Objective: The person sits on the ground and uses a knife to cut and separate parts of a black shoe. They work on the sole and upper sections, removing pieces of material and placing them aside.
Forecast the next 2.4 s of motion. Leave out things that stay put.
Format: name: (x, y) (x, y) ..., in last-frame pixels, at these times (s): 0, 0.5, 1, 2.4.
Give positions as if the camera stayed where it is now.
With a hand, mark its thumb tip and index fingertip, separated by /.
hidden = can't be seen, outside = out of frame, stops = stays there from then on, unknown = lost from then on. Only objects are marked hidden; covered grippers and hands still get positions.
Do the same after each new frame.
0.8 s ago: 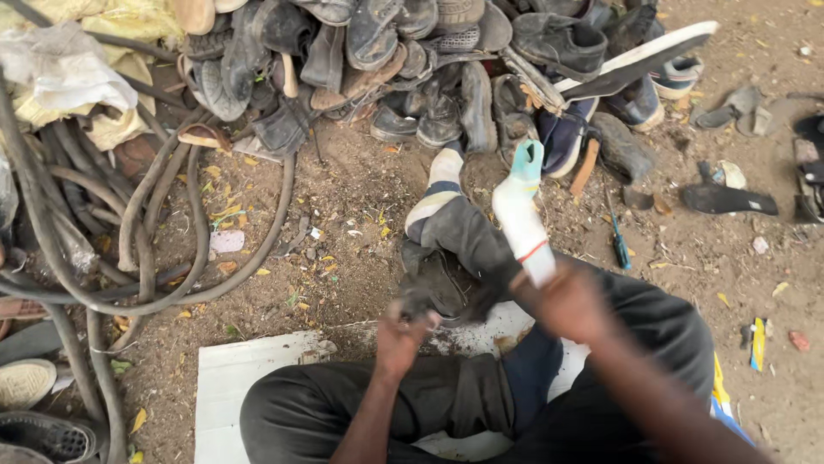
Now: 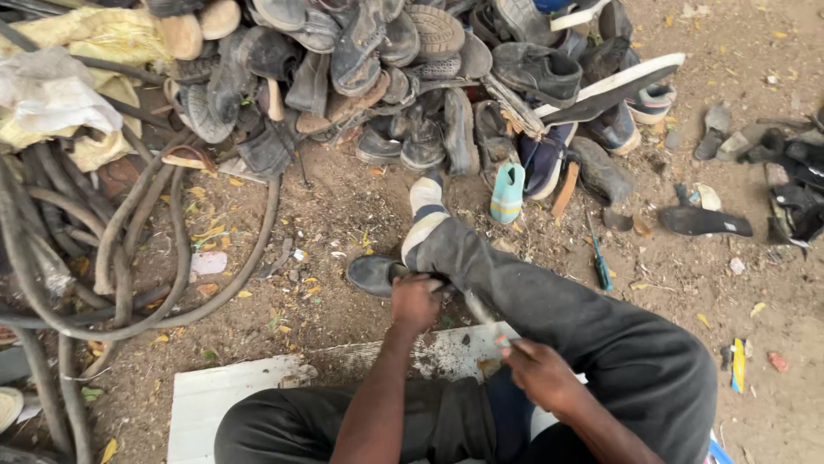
black shoe: (390, 275) (392, 280) (393, 278) (392, 292)
metal knife: (487, 318) (458, 317) (431, 318) (424, 318)
left hand: (442, 293)/(444, 284) (440, 294)/(432, 286) (422, 283)/(422, 282) (403, 310)/(398, 304)
right hand: (505, 351)/(504, 364) (466, 336)/(464, 347) (435, 340)/(435, 340) (420, 323)/(423, 323)

